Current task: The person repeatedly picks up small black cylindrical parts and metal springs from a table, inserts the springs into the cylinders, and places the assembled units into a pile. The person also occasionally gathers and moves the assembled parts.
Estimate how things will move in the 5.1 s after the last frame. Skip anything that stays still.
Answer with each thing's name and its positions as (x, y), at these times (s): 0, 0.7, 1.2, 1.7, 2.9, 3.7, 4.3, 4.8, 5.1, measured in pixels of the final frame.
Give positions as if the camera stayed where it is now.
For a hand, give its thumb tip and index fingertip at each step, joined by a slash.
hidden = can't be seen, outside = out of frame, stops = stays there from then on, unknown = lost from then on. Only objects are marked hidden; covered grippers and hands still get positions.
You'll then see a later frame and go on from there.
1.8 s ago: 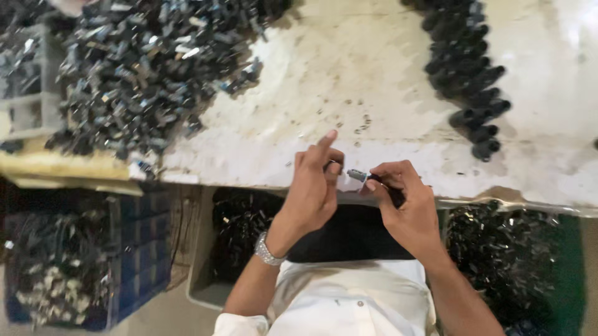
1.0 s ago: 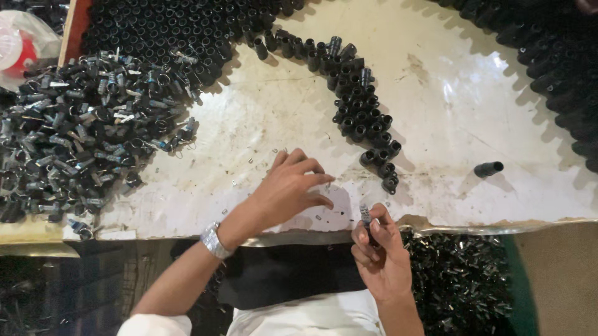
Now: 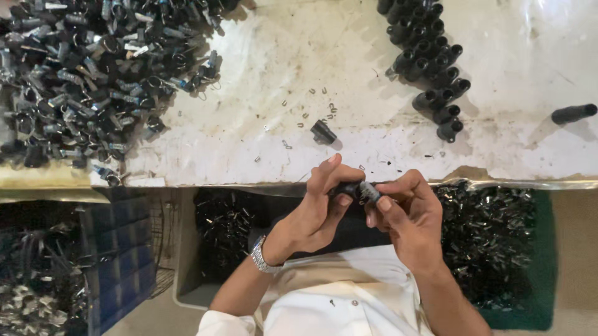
black cylindrical housing: (323, 132) (323, 132) (321, 142) (319, 153) (323, 152) (331, 151) (336, 153) (285, 125) (283, 122)
black cylindrical housing: (344, 190) (208, 233) hidden hidden hidden hidden hidden hidden hidden
metal lock core with keys: (369, 192) (220, 230) hidden hidden hidden hidden hidden hidden hidden
small shiny metal piece: (390, 72) (390, 72) (404, 108) (418, 143) hidden (382, 134) (327, 151) hidden hidden
left hand: (344, 193)/(336, 155) (214, 232)/(221, 199) (318, 157)/(332, 135) (331, 165)/(322, 145) (333, 165)/(325, 143) (334, 165)/(320, 145) (330, 164)/(323, 144) (281, 142)/(271, 119) (217, 61)/(199, 47)
right hand: (385, 200)/(387, 191) (368, 128)/(383, 99) (370, 153)/(370, 135) (428, 148)/(431, 145) (381, 122)/(383, 117) (385, 137)/(385, 135) (344, 162)/(337, 151) (321, 162)/(317, 134) (356, 160)/(356, 148)

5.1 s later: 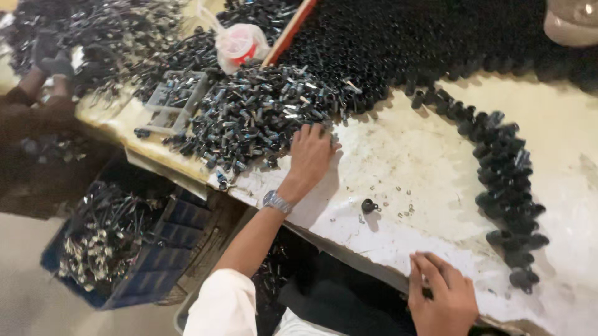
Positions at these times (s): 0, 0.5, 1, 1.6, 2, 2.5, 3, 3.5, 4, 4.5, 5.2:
black cylindrical housing: (369, 206) (369, 206) (369, 206) (369, 206) (369, 206) (359, 226) (365, 275) (299, 272) hidden hidden hidden
metal lock core with keys: hidden (391, 261) (425, 271) (419, 276) (411, 291) (408, 272) (383, 290) (312, 271) hidden hidden hidden
metal lock core with keys: hidden hidden hidden hidden hidden hidden hidden hidden (309, 147) (324, 224) (393, 296)
left hand: (338, 146)/(330, 134) (392, 269)/(388, 251) (388, 280)/(395, 266) (392, 277)/(402, 267) (400, 295)/(411, 283) (369, 228)/(358, 218) (368, 276)/(371, 252) (299, 258)/(299, 230) (296, 159)/(306, 146) (328, 234)/(329, 221) (385, 305)/(384, 288)
right hand: (418, 269)/(423, 258) (427, 250)/(423, 242) (427, 264)/(417, 257) (429, 273)/(424, 279) (421, 294)/(414, 285) (416, 292)/(411, 272) (393, 305)/(397, 295) (365, 277)/(372, 262) (421, 270)/(427, 267) (393, 282)/(400, 270) (396, 305)/(408, 284)

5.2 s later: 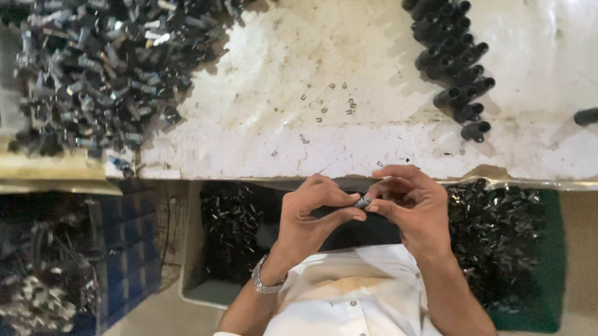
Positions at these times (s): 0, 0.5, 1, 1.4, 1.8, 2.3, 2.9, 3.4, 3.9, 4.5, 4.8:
metal lock core with keys: (363, 202) (459, 196) (443, 188) (453, 178) (389, 180) (349, 203) hidden hidden hidden hidden hidden
black cylindrical housing: hidden (423, 23) (419, 7) (415, 19) (358, 178) hidden hidden hidden hidden hidden hidden
metal lock core with keys: hidden hidden hidden hidden hidden hidden hidden hidden hidden (367, 188) (370, 202)
left hand: (359, 215)/(352, 199) (416, 30)/(417, 11) (418, 36)/(419, 1) (431, 36)/(424, 4) (356, 186)/(348, 136) (344, 198)/(350, 167) (252, 166)/(261, 156) (205, 82)/(207, 76) (240, 91)/(236, 80) (356, 188)/(365, 193) (362, 213)/(366, 196)
right hand: (368, 206)/(373, 181) (467, 194)/(454, 182) (462, 182)/(440, 174) (470, 172)/(448, 160) (398, 193)/(395, 178) (358, 204)/(371, 205) (318, 159)/(317, 127) (402, 173)/(401, 158) (374, 168)/(371, 156) (377, 191)/(386, 187) (374, 207)/(378, 189)

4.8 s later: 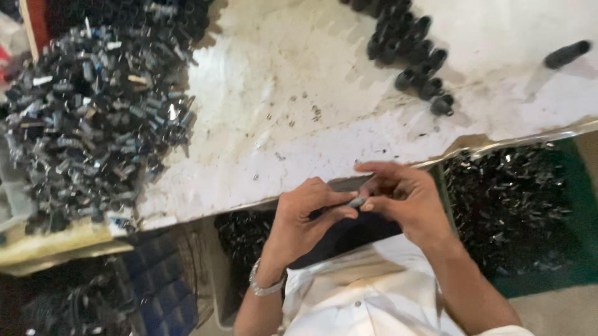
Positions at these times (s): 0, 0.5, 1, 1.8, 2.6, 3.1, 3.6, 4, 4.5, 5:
metal lock core with keys: (356, 202) (453, 166) (369, 182) hidden hidden hidden hidden hidden hidden hidden
black cylindrical housing: hidden (374, 37) (346, 183) hidden hidden hidden hidden hidden hidden hidden
metal lock core with keys: hidden hidden hidden hidden (316, 181) (343, 183) (378, 183) (455, 174) (379, 180) (282, 233)
black cylindrical housing: hidden hidden hidden hidden (390, 51) (390, 51) (390, 51) (389, 46) (350, 183) (259, 236)
left hand: (349, 215)/(349, 197) (374, 46)/(369, 20) (345, 188)/(339, 143) (237, 220)/(241, 205) (324, 187)/(306, 177) (345, 192)/(331, 176) (368, 223)/(377, 179) (399, 54)/(390, 33) (350, 190)/(338, 150) (261, 235)/(234, 205)
right hand: (363, 204)/(362, 186) (458, 160)/(445, 155) (387, 189)/(385, 181) (319, 159)/(312, 127) (361, 174)/(358, 166) (359, 179)/(361, 175) (389, 181)/(384, 177) (459, 177)/(445, 163) (393, 183)/(390, 177) (320, 192)/(324, 180)

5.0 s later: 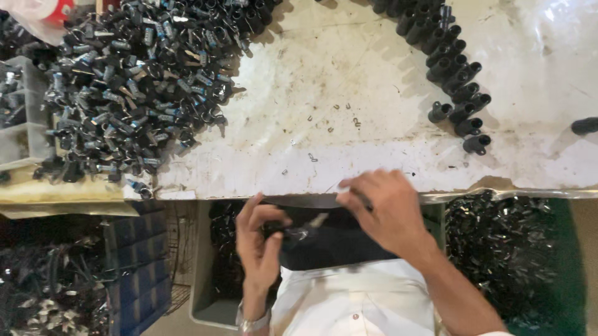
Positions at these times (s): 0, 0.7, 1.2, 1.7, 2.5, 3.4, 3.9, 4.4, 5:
metal lock core with keys: hidden hidden (259, 111) (378, 187) (513, 207) (362, 207) (239, 239) hidden hidden
black cylindrical housing: (439, 112) (439, 112) (439, 112) (439, 112) (434, 114) (348, 203) (226, 246) hidden hidden
metal lock core with keys: hidden (260, 114) (290, 135) (290, 135) (290, 135) (290, 135) (290, 135) (286, 134) (373, 187)
left hand: (278, 231)/(260, 195) (258, 127)/(253, 114) (268, 113)/(261, 104) (370, 192)/(368, 184) (440, 126)/(442, 103) (351, 199)/(353, 178) (239, 229)/(240, 213) (279, 144)/(273, 128) (358, 183)/(368, 192)
right hand: (342, 202)/(348, 192) (409, 184)/(414, 179) (393, 187)/(394, 177) (388, 191)/(395, 189) (524, 206)/(512, 199) (374, 211)/(388, 213) (349, 158)/(355, 125) (418, 168)/(414, 163) (382, 184)/(387, 176)

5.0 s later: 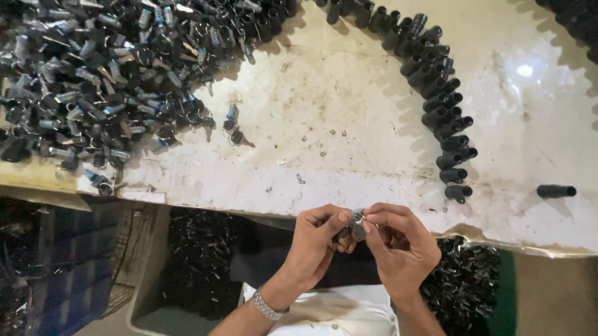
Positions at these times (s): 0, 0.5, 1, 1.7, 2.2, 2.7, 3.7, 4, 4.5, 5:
metal lock core with keys: (357, 218) (368, 225) (451, 236) (355, 234) hidden hidden hidden hidden hidden hidden
black cylindrical housing: hidden hidden (378, 24) (346, 239) (210, 256) hidden hidden hidden hidden hidden
metal lock core with keys: (232, 120) (232, 120) (232, 120) (232, 120) (232, 120) (248, 129) (408, 231) (453, 240) (396, 218) (346, 239)
black cylindrical housing: (333, 13) (333, 13) (333, 13) (333, 13) (333, 13) (333, 13) (333, 13) outside (348, 188) hidden
left hand: (343, 213)/(351, 223) (359, 232)/(357, 222) (395, 34)/(383, 15) (344, 235)/(361, 215) (218, 252)/(225, 233) (257, 130)/(250, 117) (368, 216)/(383, 197) (340, 8)/outside (364, 201)/(358, 183) (333, 245)/(351, 208)
right hand: (367, 218)/(374, 212) (374, 232)/(375, 215) (457, 244)/(454, 225) (355, 251)/(348, 245) (314, 190)/(318, 157) (386, 220)/(389, 215) (416, 230)/(413, 219) (458, 238)/(450, 227) (406, 229)/(400, 220) (334, 248)/(332, 237)

